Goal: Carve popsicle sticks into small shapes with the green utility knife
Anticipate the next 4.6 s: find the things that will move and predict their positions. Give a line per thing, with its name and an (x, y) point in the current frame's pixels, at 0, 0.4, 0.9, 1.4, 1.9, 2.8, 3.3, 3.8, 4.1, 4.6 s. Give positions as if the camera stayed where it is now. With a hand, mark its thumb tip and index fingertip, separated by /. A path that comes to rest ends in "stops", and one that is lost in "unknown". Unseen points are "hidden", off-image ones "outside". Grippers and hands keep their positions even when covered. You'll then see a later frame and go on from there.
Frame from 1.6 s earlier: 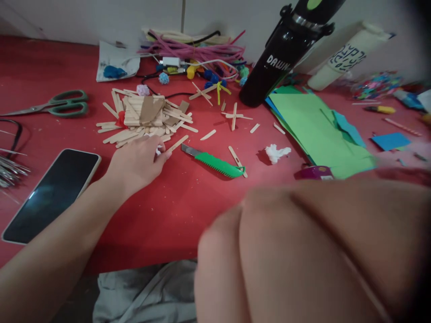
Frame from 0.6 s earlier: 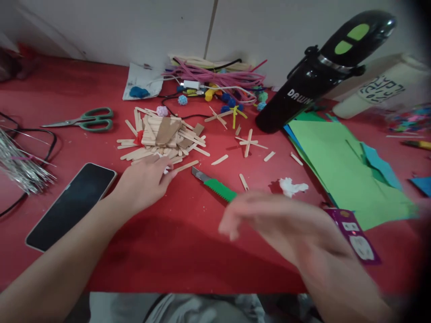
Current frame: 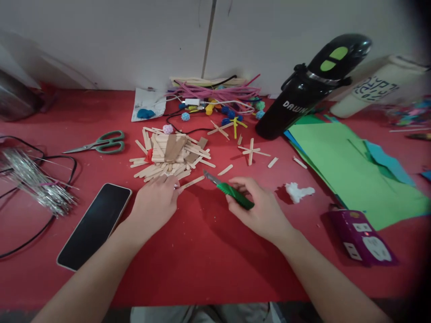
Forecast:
green utility knife: (229, 190) (242, 179) (257, 173) (253, 172) (254, 185) (250, 198) (260, 181) (258, 194) (255, 195) (254, 196)
wooden popsicle stick: (191, 183) (192, 180) (184, 180) (184, 181) (195, 184) (201, 187) (201, 188) (202, 179) (203, 182) (202, 185)
left hand: (174, 188)/(175, 190) (177, 187)/(176, 185) (182, 179)/(184, 175) (181, 180)/(180, 182) (185, 186)/(180, 192) (188, 192)/(183, 198) (190, 192)/(185, 199) (195, 186)/(187, 194) stops
right hand: (231, 197)/(229, 187) (243, 191)/(241, 177) (259, 183)/(257, 170) (263, 179)/(264, 163) (249, 191)/(259, 170) (218, 188)/(219, 183) (230, 172)/(227, 174) (228, 183)/(222, 177) (226, 185)/(217, 180) (222, 187)/(217, 185)

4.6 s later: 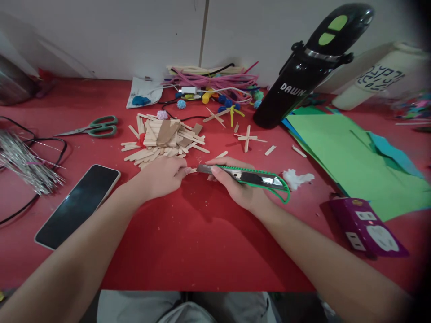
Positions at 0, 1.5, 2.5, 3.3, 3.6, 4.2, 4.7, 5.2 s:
green utility knife: (246, 178) (240, 180) (242, 184) (238, 181) (237, 182) (237, 181) (237, 183) (240, 182)
right hand: (212, 166)/(207, 167) (207, 171)/(203, 167) (207, 176)/(203, 174) (204, 173)/(202, 169) (204, 173)/(202, 168) (204, 172)/(200, 167) (204, 173)/(201, 169) (206, 175)/(202, 173)

